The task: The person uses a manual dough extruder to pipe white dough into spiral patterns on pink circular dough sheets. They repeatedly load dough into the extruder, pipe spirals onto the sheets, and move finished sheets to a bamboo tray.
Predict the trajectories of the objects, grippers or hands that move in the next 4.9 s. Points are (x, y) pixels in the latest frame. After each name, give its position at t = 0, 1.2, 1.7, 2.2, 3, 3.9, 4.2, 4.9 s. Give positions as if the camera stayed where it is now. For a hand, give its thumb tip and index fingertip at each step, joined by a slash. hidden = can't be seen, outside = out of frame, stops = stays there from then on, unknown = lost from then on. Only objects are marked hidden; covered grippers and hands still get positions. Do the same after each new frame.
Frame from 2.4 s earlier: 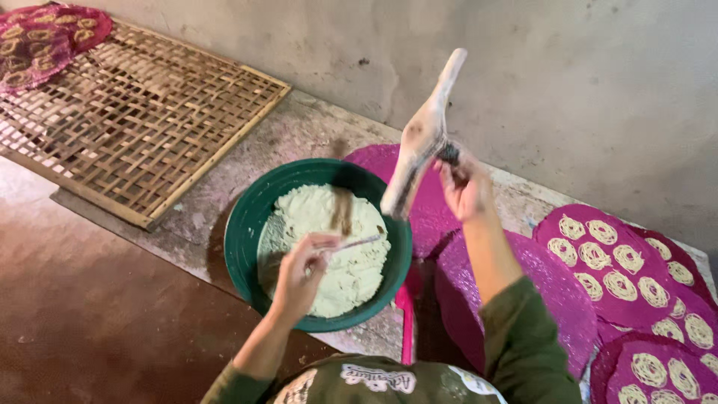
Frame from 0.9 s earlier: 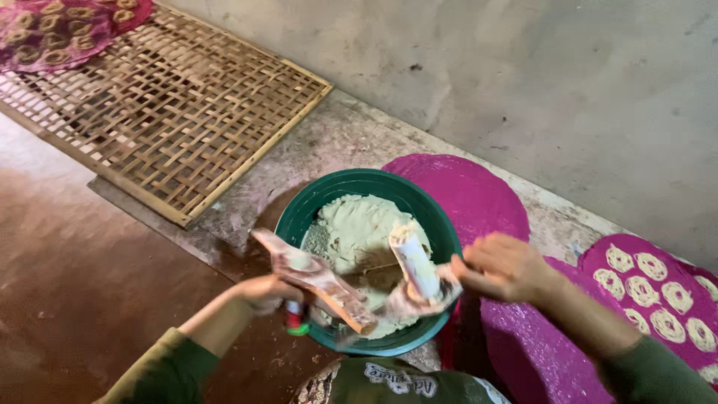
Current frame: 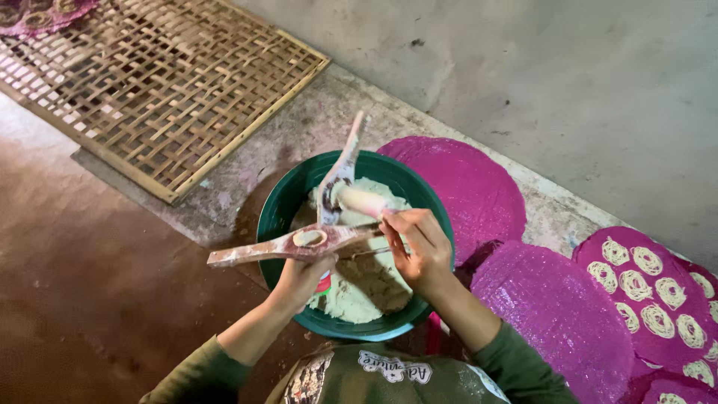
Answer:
wooden hand-press dough extruder: (323, 222) (263, 218) (273, 215) (342, 241) (313, 215) (324, 237) (345, 244) (303, 220)
thin dough knife: (372, 251) (321, 221) (373, 293) (406, 244) (381, 239) (425, 255) (402, 256) (380, 239)
left hand: (333, 257)/(335, 243) (286, 237)/(268, 212) (293, 223)/(277, 203) (352, 265)/(341, 221) (332, 245)/(294, 191) (336, 264)/(329, 227) (358, 267)/(356, 236) (318, 238)/(305, 209)
right hand: (386, 226)/(388, 216) (333, 235)/(332, 228) (381, 296)/(368, 290) (391, 257)/(385, 252) (399, 267)/(383, 244) (425, 267)/(421, 261) (378, 274)/(378, 267) (399, 255)/(384, 231)

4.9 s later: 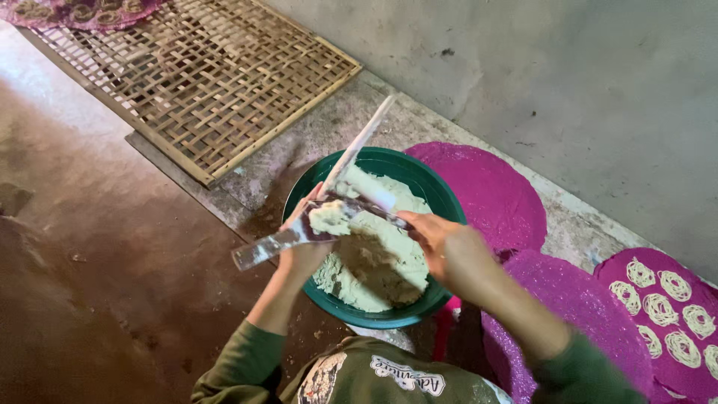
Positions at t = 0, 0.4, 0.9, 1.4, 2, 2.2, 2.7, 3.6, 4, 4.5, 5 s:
wooden hand-press dough extruder: (328, 202) (333, 195) (365, 218) (334, 226) (322, 202) (318, 189) (286, 164) (567, 347) (646, 393) (580, 353) (581, 347)
thin dough knife: (398, 222) (392, 230) (404, 241) (429, 233) (365, 234) (368, 246) (363, 241) stops
left hand: (340, 221)/(331, 192) (348, 222)/(335, 182) (351, 227)/(347, 194) (347, 248)/(342, 213) (328, 217)/(319, 187) (321, 208)/(307, 169) (305, 188)/(293, 167) (544, 375)/(567, 354) (575, 298)/(641, 283) (521, 262)/(534, 271) (526, 255)/(538, 266)
right hand: (415, 239)/(402, 216) (402, 252)/(388, 229) (413, 247)/(409, 247) (438, 250)/(422, 244) (374, 248)/(361, 223) (387, 257)/(372, 234) (381, 259)/(373, 230) (613, 400)/(667, 356) outside (612, 400)/outside (610, 392)/outside

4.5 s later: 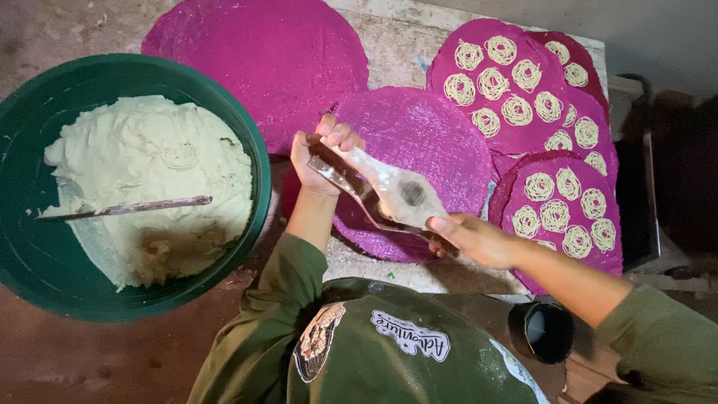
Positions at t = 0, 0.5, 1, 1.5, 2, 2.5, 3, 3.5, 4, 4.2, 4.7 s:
wooden hand-press dough extruder: (398, 195) (396, 189) (410, 179) (424, 170) (397, 162) (375, 137) (377, 128) (381, 122) (469, 131) (484, 152) (402, 201)
glossy pink round sheet: (409, 174) (409, 174) (409, 174) (409, 174) (409, 174) (409, 174) (409, 174) (409, 174) (406, 180) (416, 186) (420, 188)
left hand: (304, 135)/(321, 138) (309, 121)/(323, 128) (323, 110)/(356, 114) (355, 211)/(365, 194) (288, 95)/(318, 101) (274, 88)/(293, 101) (277, 77)/(297, 84) (330, 131)/(336, 120) (323, 155)/(321, 139) (345, 210)/(334, 189) (290, 134)/(349, 117)
right hand: (436, 222)/(434, 252) (431, 216)/(432, 242) (444, 206)/(445, 231) (452, 199)/(439, 211) (434, 174)/(429, 216) (406, 154)/(415, 175) (410, 143)/(416, 165) (412, 139)/(414, 159) (499, 169)/(452, 178) (514, 190)/(467, 199) (439, 207)/(431, 236)

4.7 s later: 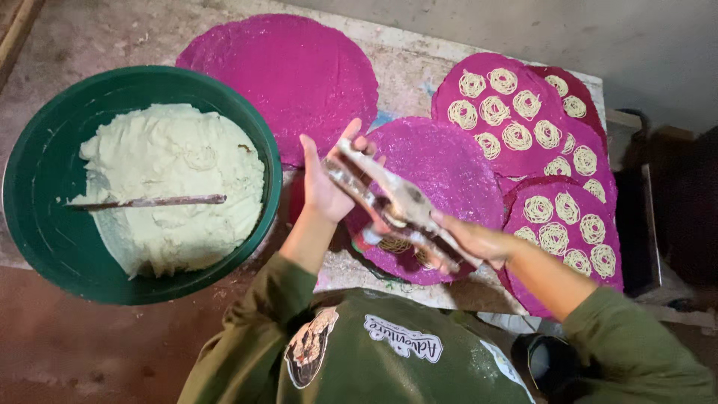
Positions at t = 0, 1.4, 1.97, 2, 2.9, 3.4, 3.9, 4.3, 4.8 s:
wooden hand-press dough extruder: (402, 208) (396, 158) (416, 148) (414, 148) (387, 128) (407, 123) (431, 108) (442, 106) (262, 305)
glossy pink round sheet: (424, 200) (424, 200) (424, 200) (424, 200) (424, 200) (424, 200) (424, 200) (419, 206) (396, 192)
left hand: (302, 140)/(356, 128) (347, 131)/(364, 142) (356, 158)/(350, 130) (355, 144)/(350, 121) (310, 74)/(331, 91) (340, 82)/(370, 91) (373, 129)/(363, 109) (367, 167)/(378, 145) (208, 351)/(245, 293)
right hand: (437, 217)/(428, 245) (426, 177)/(423, 180) (442, 169)/(442, 192) (441, 168)/(441, 194) (414, 139)/(416, 145) (436, 136)/(442, 150) (453, 132)/(449, 153) (471, 137)/(456, 160) (329, 288)/(324, 233)

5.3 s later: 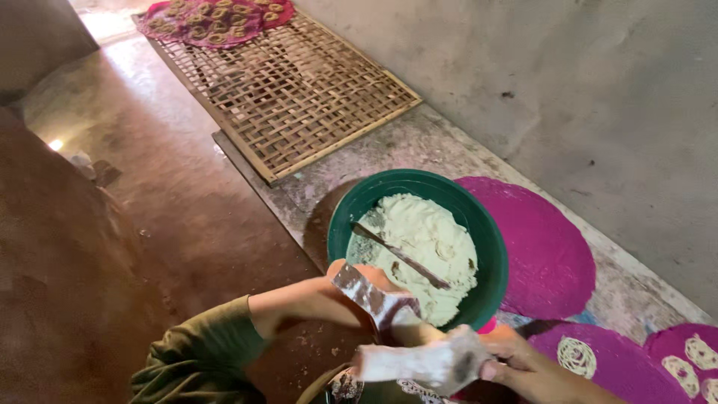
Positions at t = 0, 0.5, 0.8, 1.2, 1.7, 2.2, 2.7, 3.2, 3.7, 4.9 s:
wooden hand-press dough extruder: (415, 337) (416, 266) (377, 225) (358, 214) (344, 209) (340, 214) (337, 214) (340, 214) (396, 242) (389, 205)
thin dough knife: (401, 256) (401, 256) (401, 256) (401, 256) (401, 256) (402, 257) (399, 237) (400, 301) (463, 264) (427, 257)
left hand: (371, 322)/(385, 306) (387, 292)/(400, 291) (381, 256)/(382, 237) (370, 232)/(367, 216) (356, 228)/(352, 211) (357, 229)/(346, 208) (357, 227)/(348, 210) (358, 227)/(345, 204) (404, 259)/(401, 220) (393, 225)/(387, 192)
right hand: (485, 370)/(461, 353) (482, 253)/(469, 230) (426, 252)/(431, 221) (413, 242)/(414, 233) (436, 256)/(434, 249) (422, 258)/(426, 252) (417, 249)/(401, 225) (426, 315)/(400, 297) (470, 269)/(460, 266) (433, 276)/(428, 249)

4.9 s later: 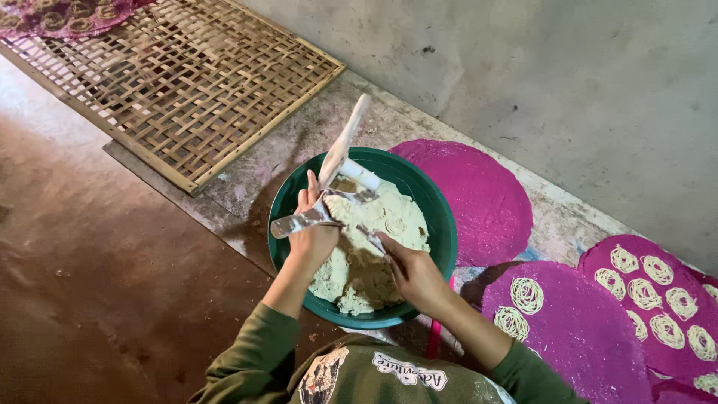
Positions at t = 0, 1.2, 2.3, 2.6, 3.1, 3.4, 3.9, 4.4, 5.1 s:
wooden hand-press dough extruder: (328, 193) (329, 223) (308, 200) (304, 190) (314, 202) (328, 220) (387, 244) (479, 313) (646, 400)
thin dough knife: (377, 241) (412, 231) (395, 216) (357, 249) (385, 236) (398, 240) (368, 242) (339, 244) (339, 244)
left hand: (336, 213)/(321, 179) (341, 242)/(337, 207) (333, 218)/(310, 184) (317, 207)/(297, 177) (318, 216)/(291, 176) (332, 230)/(317, 186) (369, 282)/(378, 256) (486, 340)/(481, 314) (564, 302)/(569, 282)
right hand: (386, 260)/(376, 232) (434, 246)/(415, 234) (416, 235)/(394, 214) (376, 262)/(354, 239) (390, 242)/(380, 233) (372, 249)/(360, 233) (466, 225)/(442, 167) (540, 360)/(548, 337) outside

